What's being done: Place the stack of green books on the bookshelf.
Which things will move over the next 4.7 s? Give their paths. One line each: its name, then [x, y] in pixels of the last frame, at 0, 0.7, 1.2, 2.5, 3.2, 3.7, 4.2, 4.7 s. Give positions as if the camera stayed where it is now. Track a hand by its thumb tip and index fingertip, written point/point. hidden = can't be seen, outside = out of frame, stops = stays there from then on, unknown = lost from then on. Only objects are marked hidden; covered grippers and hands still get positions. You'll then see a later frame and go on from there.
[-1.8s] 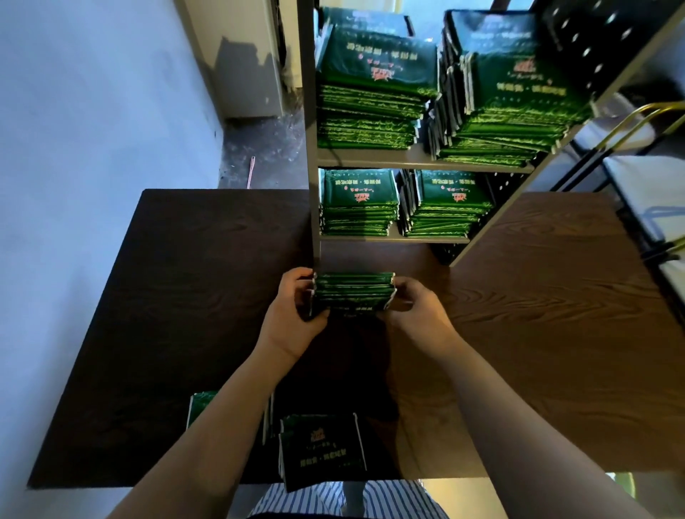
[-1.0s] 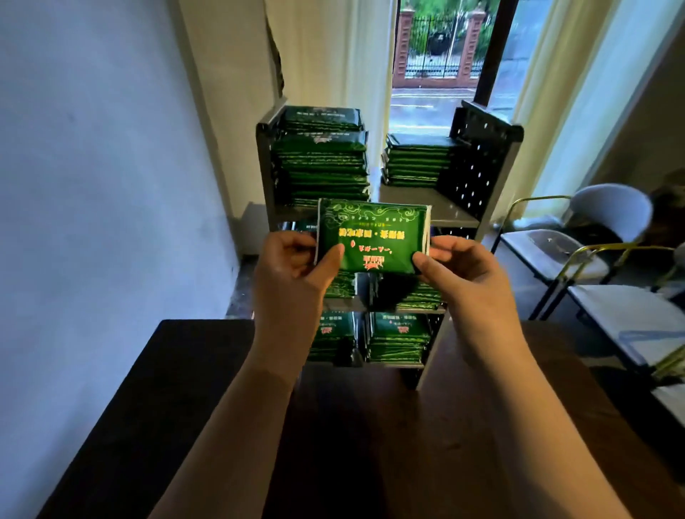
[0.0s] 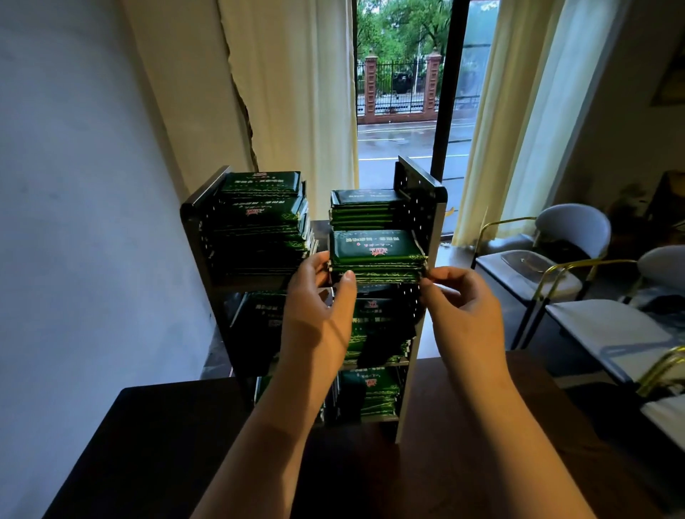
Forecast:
stack of green booklets: hidden hidden hidden outside outside outside [301, 462] [337, 332]
left hand: [348, 271]/[328, 248] [358, 314]/[353, 282] [361, 318]/[350, 285] outside outside outside [291, 472]/[285, 408] [310, 345]/[267, 292]
right hand: [427, 278]/[432, 273] [411, 304]/[401, 269] [400, 304]/[393, 279] outside outside outside [333, 468]/[329, 427] [364, 349]/[379, 302]

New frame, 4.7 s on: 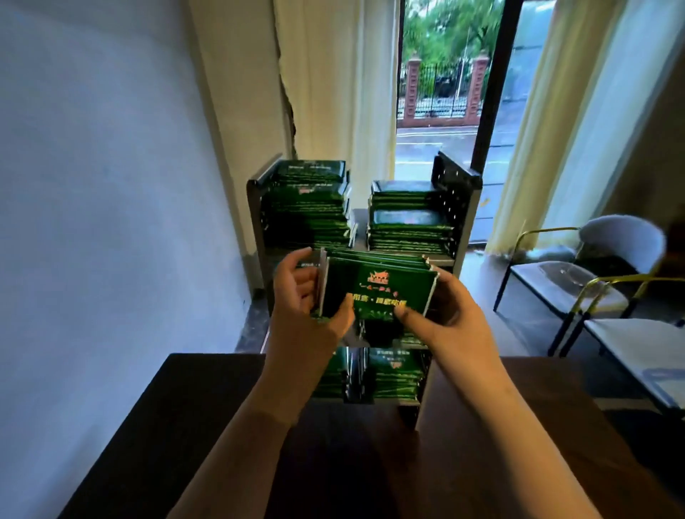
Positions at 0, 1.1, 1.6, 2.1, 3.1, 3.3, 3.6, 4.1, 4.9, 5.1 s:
stack of green booklets: [377, 287] [415, 199] [420, 196] [414, 194] stops
stack of green booklets: hidden hidden hidden hidden outside outside outside outside [301, 425] [316, 384]
left hand: [350, 303]/[317, 252] [403, 216]/[388, 192] [401, 219]/[389, 185] [366, 256]/[374, 233] outside outside outside outside/[268, 493] [284, 451]/[278, 403] [297, 411]/[288, 364]
right hand: [397, 312]/[414, 272] [428, 222]/[451, 190] [424, 229]/[436, 208] [387, 270]/[383, 264] outside outside outside/[253, 518] outside/[294, 499] [326, 455]/[329, 415] [350, 407]/[348, 378]

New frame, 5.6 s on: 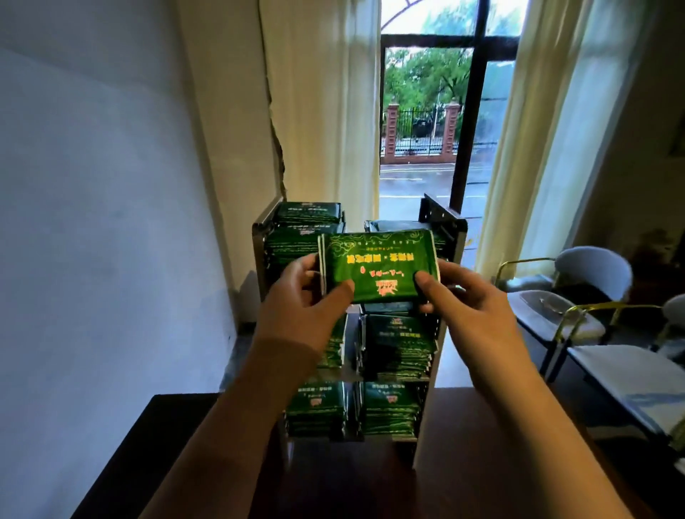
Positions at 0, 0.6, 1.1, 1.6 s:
stack of green booklets: [379, 265] [400, 161] [393, 199] [393, 210]
left hand: [350, 278]/[332, 248] [384, 152]/[379, 151] [388, 180]/[386, 191] [396, 186]/[393, 197]
right hand: [421, 276]/[421, 260] [430, 149]/[434, 155] [412, 191]/[417, 192] [410, 211]/[410, 212]

